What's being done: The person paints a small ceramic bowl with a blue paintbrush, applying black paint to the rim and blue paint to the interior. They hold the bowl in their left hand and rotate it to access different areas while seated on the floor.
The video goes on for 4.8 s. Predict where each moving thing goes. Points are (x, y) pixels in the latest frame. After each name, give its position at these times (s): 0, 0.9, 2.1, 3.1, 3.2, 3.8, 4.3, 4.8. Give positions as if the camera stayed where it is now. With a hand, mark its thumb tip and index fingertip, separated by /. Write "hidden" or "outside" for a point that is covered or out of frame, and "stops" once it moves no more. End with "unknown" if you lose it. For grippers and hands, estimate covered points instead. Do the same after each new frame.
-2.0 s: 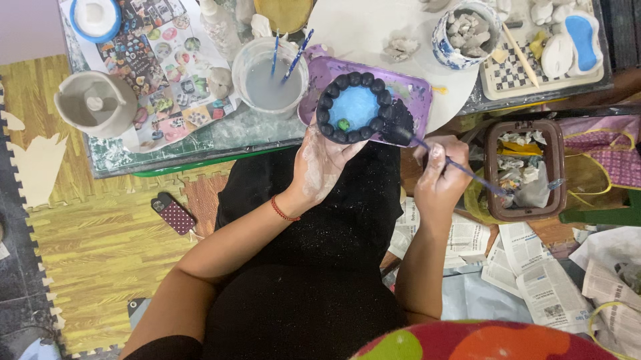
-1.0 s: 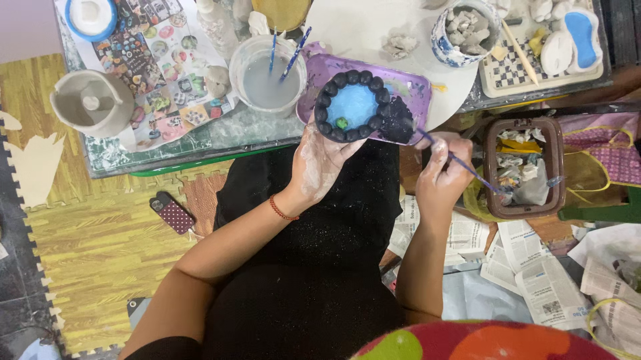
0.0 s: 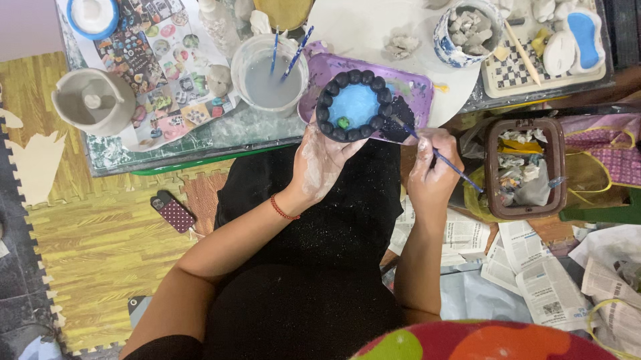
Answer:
small black and blue ceramic bowl: (353, 106) (353, 106) (403, 174) stops
long blue paintbrush: (437, 154) (453, 160) (490, 210) (472, 223) (476, 222) (475, 228) (472, 226) (468, 220)
left hand: (316, 119)/(334, 94) (317, 119)/(335, 94) (352, 167)/(391, 144) stops
right hand: (427, 135)/(425, 136) (444, 141)/(439, 150) (472, 208)/(479, 193) (449, 208)/(457, 199) (451, 204)/(460, 196) (452, 209)/(460, 199) (446, 203)/(453, 194) (450, 204)/(449, 195)

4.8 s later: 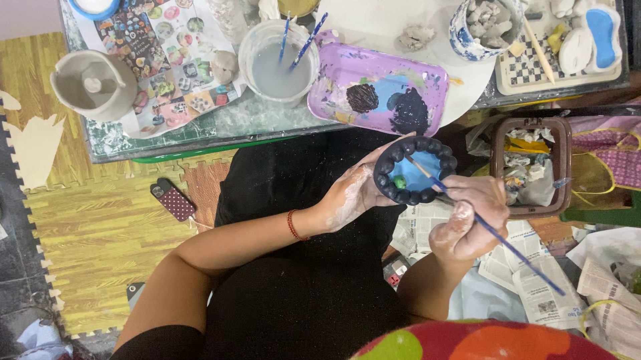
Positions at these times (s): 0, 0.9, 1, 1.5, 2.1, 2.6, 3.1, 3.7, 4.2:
long blue paintbrush: (482, 221) (507, 212) (513, 215) (501, 212) (468, 228) (481, 223) (483, 224) (515, 228) (537, 212)
left hand: (368, 161)/(408, 139) (368, 160)/(405, 139) (367, 160)/(407, 139) (362, 155)/(403, 137) (363, 155)/(401, 136) (364, 158)/(408, 136) (367, 160)/(409, 138) (371, 166)/(406, 148) (373, 167)/(404, 151)
right hand: (464, 203)/(463, 194) (493, 200)/(498, 189) (497, 202)/(499, 188) (484, 203)/(487, 187) (456, 208)/(456, 193) (469, 201)/(471, 193) (470, 203)/(473, 194) (497, 213)/(503, 199) (531, 201)/(523, 193)

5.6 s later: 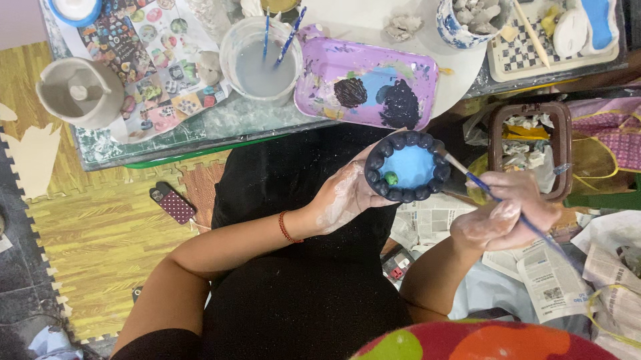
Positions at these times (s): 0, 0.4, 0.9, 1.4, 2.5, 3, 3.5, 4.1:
small black and blue ceramic bowl: (408, 167) (408, 168) (406, 165) (406, 167) (402, 159) (400, 154) (391, 146) (373, 52)
long blue paintbrush: (520, 216) (526, 211) (484, 232) (528, 221) (520, 226) (541, 214) (542, 188) (481, 112)
left hand: (357, 159)/(396, 138) (356, 162)/(396, 138) (355, 158)/(394, 133) (359, 162)/(396, 134) (350, 154)/(387, 131) (346, 150)/(382, 128) (336, 145)/(371, 120) (315, 58)/(353, 39)
right hand: (510, 208)/(509, 189) (516, 202)/(515, 186) (474, 218)/(471, 204) (515, 205)/(510, 195) (514, 219)/(512, 209) (535, 202)/(527, 189) (539, 192)/(527, 179) (472, 104)/(474, 108)

